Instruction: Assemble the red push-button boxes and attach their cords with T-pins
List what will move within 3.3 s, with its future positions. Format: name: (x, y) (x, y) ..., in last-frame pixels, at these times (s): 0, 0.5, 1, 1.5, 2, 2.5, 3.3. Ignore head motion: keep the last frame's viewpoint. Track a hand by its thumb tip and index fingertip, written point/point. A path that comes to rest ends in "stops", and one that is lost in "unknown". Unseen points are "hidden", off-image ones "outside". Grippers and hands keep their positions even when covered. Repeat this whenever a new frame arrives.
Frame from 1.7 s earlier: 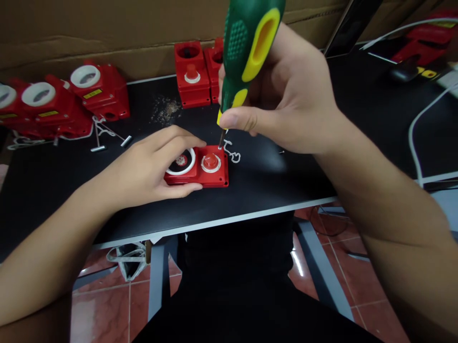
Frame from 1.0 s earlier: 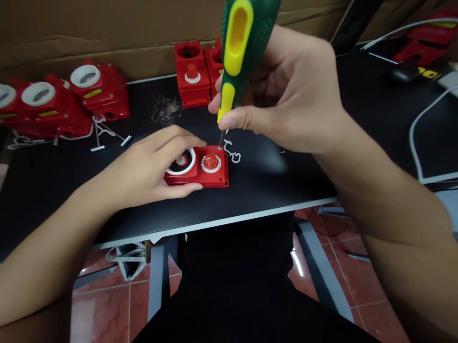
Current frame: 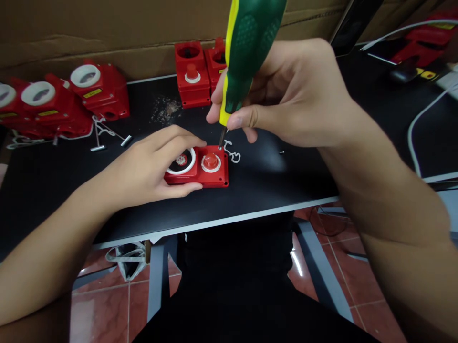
green and yellow screwdriver: (242, 65) (241, 67) (236, 66) (255, 63) (271, 128) (290, 118) (254, 130)
right hand: (212, 130)/(221, 108) (192, 138)/(244, 108) (182, 131)/(240, 94) (205, 90)/(239, 91) (259, 143)/(270, 141) (290, 147)/(304, 129) (245, 151)/(252, 144)

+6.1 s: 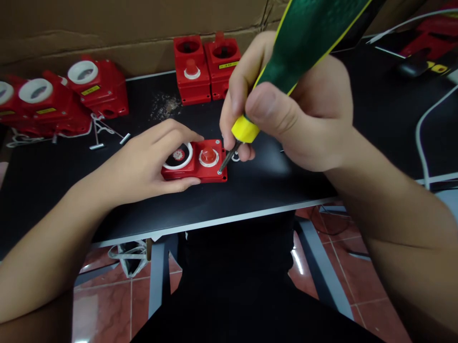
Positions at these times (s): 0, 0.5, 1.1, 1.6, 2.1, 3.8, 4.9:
green and yellow screwdriver: (286, 62) (274, 71) (255, 77) (198, 118) (236, 89) (247, 127) (228, 109)
red push-button box: (197, 161) (197, 162) (196, 161) (194, 171) (193, 164) stops
left hand: (204, 181)/(204, 148) (205, 183)/(204, 146) (203, 182)/(204, 146) (202, 175)/(197, 151) (201, 178)/(196, 156) (205, 174)/(199, 148) (203, 177)/(199, 151)
right hand: (217, 111)/(227, 121) (203, 130)/(226, 128) (209, 168)/(207, 130) (220, 175)/(195, 159) (213, 190)/(212, 152) (209, 194)/(214, 162) (209, 179)/(209, 160)

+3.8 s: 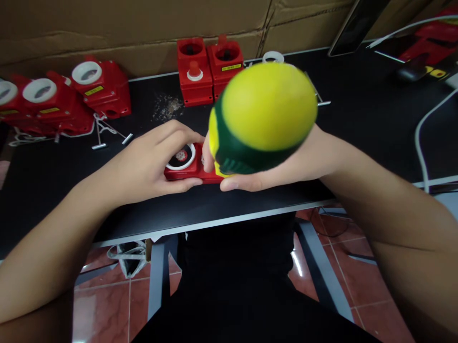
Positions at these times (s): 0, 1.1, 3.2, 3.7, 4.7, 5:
green and yellow screwdriver: (250, 129) (232, 111) (232, 129) (253, 119) (251, 95) (272, 96)
left hand: (207, 175)/(201, 149) (206, 177)/(201, 152) (208, 177)/(185, 164) unknown
right hand: (212, 195)/(218, 163) (213, 180)/(212, 161) (219, 186)/(218, 168) (208, 186)/(208, 158) (218, 185)/(224, 156) (217, 191)/(229, 143)

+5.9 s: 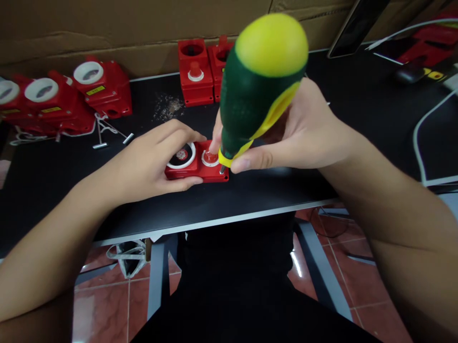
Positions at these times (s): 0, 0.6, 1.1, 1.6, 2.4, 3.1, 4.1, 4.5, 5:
green and yellow screwdriver: (254, 95) (247, 89) (255, 94) (247, 82) (261, 87) (257, 89) (250, 91) (236, 85) (230, 89)
right hand: (222, 183)/(230, 147) (229, 166)/(218, 145) (218, 180)/(227, 133) (232, 167)/(226, 139) (230, 189)/(216, 135) (219, 189)/(235, 137) (219, 182)/(233, 141) (194, 195)/(176, 146) (224, 158)/(229, 153)

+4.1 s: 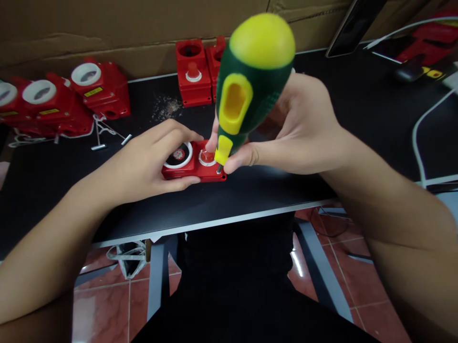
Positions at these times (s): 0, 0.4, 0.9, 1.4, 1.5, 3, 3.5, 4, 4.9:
small silver screw: (218, 171) (218, 172) (218, 171) (218, 171) hidden (217, 170) hidden hidden (212, 156)
left hand: (203, 176)/(200, 145) (201, 174)/(200, 146) (199, 173)/(199, 147) (200, 174)/(201, 146) (199, 173)/(201, 145) (200, 173)/(201, 144) (196, 172)/(200, 147) (200, 173)/(200, 145) (200, 185)/(211, 158)
right hand: (215, 184)/(229, 143) (190, 197)/(172, 148) (220, 159)/(225, 155) (208, 185)/(224, 132) (204, 187)/(223, 133) (213, 159)/(206, 130) unknown

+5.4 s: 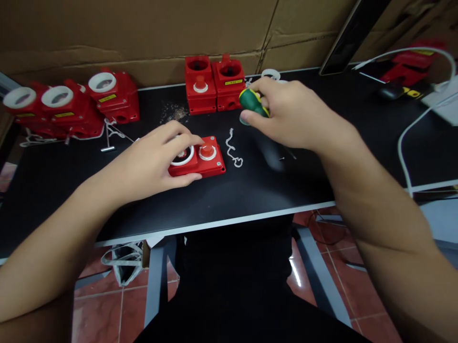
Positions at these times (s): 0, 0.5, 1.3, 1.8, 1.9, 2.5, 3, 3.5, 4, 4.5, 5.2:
green and yellow screwdriver: (258, 107) (247, 132) (254, 136) stops
small silver screw: (283, 158) (283, 158) hidden hidden hidden (269, 125) (237, 132) (229, 140) (228, 139) (230, 138) (233, 140)
left hand: (200, 174)/(204, 148) (198, 171)/(203, 144) (192, 147)/(199, 125) (220, 142)/(213, 137) (224, 142)/(217, 135) (231, 124)/(229, 130) (235, 136)/(221, 117) (254, 131)/(220, 145) (245, 133)/(222, 146) (237, 134)/(225, 149) (240, 141)/(227, 153)
right hand: (237, 117)/(251, 108) (237, 135)/(235, 114) (279, 153)/(277, 160) (279, 150)/(277, 155) (280, 148)/(278, 154) (274, 133)/(270, 133) (221, 160)/(234, 146) (214, 169)/(236, 153) (215, 170)/(238, 152) (210, 166)/(241, 151) (216, 164)/(241, 153)

